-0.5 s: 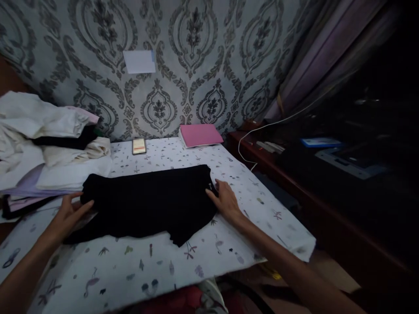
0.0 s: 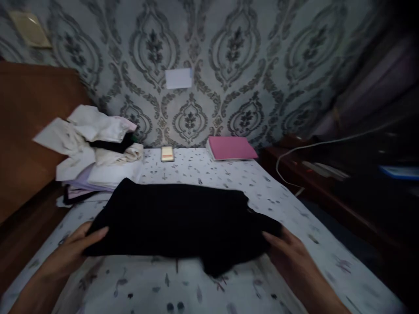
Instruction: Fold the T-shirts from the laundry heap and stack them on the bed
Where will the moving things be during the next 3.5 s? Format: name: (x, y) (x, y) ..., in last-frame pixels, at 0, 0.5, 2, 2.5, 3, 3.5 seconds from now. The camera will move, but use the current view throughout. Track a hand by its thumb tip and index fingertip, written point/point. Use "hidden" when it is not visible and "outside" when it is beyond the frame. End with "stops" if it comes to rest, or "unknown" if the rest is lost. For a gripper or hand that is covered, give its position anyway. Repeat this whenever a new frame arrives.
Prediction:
black T-shirt: (183, 222) (184, 169) (184, 227) (189, 226) (190, 224) (185, 225)
right hand: (262, 227)/(257, 217) (271, 147)/(285, 141) (268, 230)/(272, 224) (209, 178)/(205, 172) (215, 164)/(216, 162) (194, 179)/(191, 170)

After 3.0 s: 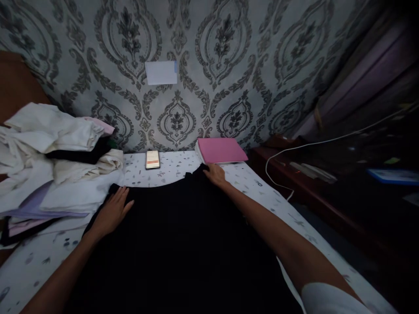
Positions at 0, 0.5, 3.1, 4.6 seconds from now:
black T-shirt: (180, 244) (174, 248) (172, 245) (171, 259)
left hand: (130, 202)/(129, 190) (131, 202)/(130, 189) (122, 194)/(128, 187) (92, 230)/(102, 227)
right hand: (205, 169)/(207, 167) (183, 190)/(180, 179) (218, 227)/(212, 230) (249, 231)/(230, 224)

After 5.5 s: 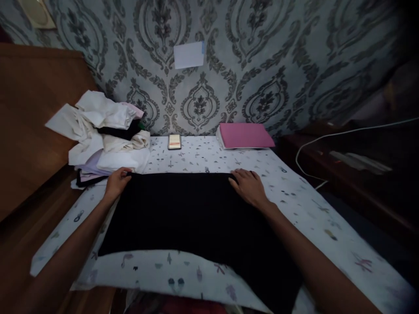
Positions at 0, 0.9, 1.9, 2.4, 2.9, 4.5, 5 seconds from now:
black T-shirt: (187, 214) (190, 214) (185, 199) (182, 199) (185, 199) (193, 212) (193, 213)
left hand: (130, 176)/(131, 171) (150, 184)/(147, 172) (137, 207)/(139, 204) unknown
right hand: (230, 178)/(230, 172) (228, 184)/(228, 173) (276, 218)/(272, 219) (266, 218)/(264, 200) (267, 216)/(262, 201) unknown

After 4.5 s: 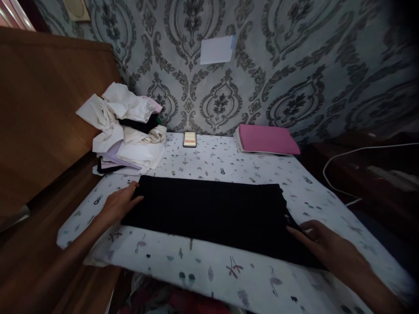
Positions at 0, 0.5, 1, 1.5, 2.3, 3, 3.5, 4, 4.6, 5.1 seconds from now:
left hand: (142, 195)/(139, 188) (159, 189)/(155, 176) unknown

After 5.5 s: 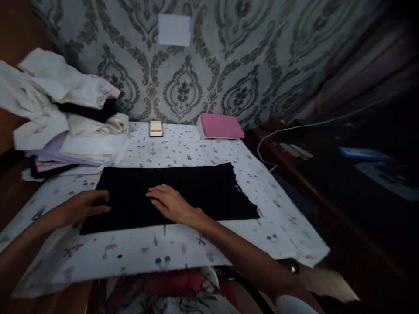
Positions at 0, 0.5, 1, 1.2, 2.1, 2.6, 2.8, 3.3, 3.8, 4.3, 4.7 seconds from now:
black T-shirt: (172, 194) (169, 195) (165, 199) (166, 194) (177, 195) (161, 198) (160, 198) (160, 198) (161, 197) (163, 196) (144, 198)
left hand: (113, 207)/(106, 204) (110, 210)/(107, 203) (112, 210)/(113, 194) (131, 205)/(134, 190) (229, 166)/(231, 162) (185, 165)/(185, 163) (181, 165)/(181, 163) (184, 166)/(184, 163) (183, 168)/(183, 165) (182, 170)/(182, 167) (174, 167)/(174, 164)
right hand: (153, 201)/(145, 196) (175, 206)/(167, 200) (196, 204)/(187, 197) (234, 200)/(230, 189) (255, 202)/(260, 205) (200, 210)/(194, 209) (197, 212)/(189, 212) (200, 217)/(190, 216) (216, 211)/(219, 202) (212, 208)/(218, 210) (183, 220)/(174, 213)

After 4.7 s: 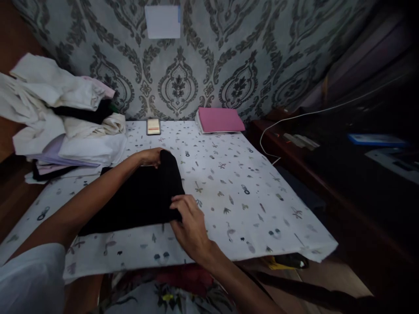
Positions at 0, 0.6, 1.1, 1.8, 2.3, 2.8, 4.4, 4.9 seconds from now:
black T-shirt: (139, 197) (133, 197) (132, 199) (134, 198) (169, 194) (147, 192) (149, 195) (148, 201)
left hand: (169, 164)/(170, 162) (153, 166)/(154, 162) (174, 179)/(183, 172) (164, 169)/(159, 169) (187, 164)/(193, 158) (146, 163)/(152, 158) (146, 157)/(150, 156) (132, 194)/(130, 190)
right hand: (178, 217)/(168, 211) (143, 229)/(137, 222) (140, 236)/(139, 206) (168, 214)/(177, 215) (205, 205)/(213, 210) (154, 220)/(146, 217) unknown

